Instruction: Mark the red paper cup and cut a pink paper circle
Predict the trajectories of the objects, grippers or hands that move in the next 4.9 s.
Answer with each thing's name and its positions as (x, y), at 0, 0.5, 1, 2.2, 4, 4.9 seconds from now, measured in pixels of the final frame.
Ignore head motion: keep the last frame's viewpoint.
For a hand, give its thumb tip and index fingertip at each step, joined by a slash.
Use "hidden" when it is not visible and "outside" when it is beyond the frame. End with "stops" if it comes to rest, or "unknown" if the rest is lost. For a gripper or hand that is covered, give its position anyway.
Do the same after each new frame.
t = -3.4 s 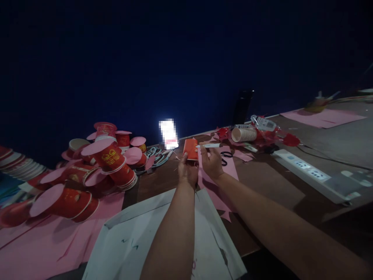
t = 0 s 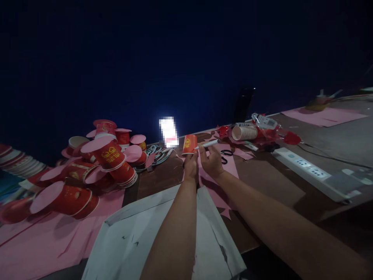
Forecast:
red paper cup with gold print: hidden (190, 145) (187, 143) (205, 140) (183, 147) (184, 147)
white marker pen: (207, 145) (206, 145) (211, 148) hidden (206, 152) (202, 155)
right hand: (201, 146)/(198, 145) (199, 147)/(196, 145) (205, 143)/(204, 141) (211, 138)/(203, 144) (201, 151)/(197, 143) (194, 156)/(191, 154)

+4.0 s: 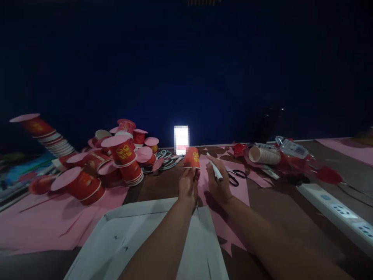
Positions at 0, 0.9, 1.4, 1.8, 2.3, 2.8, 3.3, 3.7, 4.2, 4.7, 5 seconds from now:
right hand: (209, 167)/(207, 157) (201, 170)/(199, 167) (201, 169)/(198, 168) (203, 169)/(199, 166) (202, 170)/(199, 169) (204, 168)/(201, 167) stops

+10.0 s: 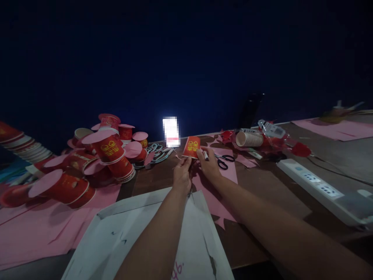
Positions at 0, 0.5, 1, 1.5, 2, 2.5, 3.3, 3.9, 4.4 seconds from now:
left hand: (193, 156)/(191, 156) (191, 157)/(190, 156) (191, 156)/(190, 158) (190, 157)/(189, 157) (187, 156)/(186, 157) stops

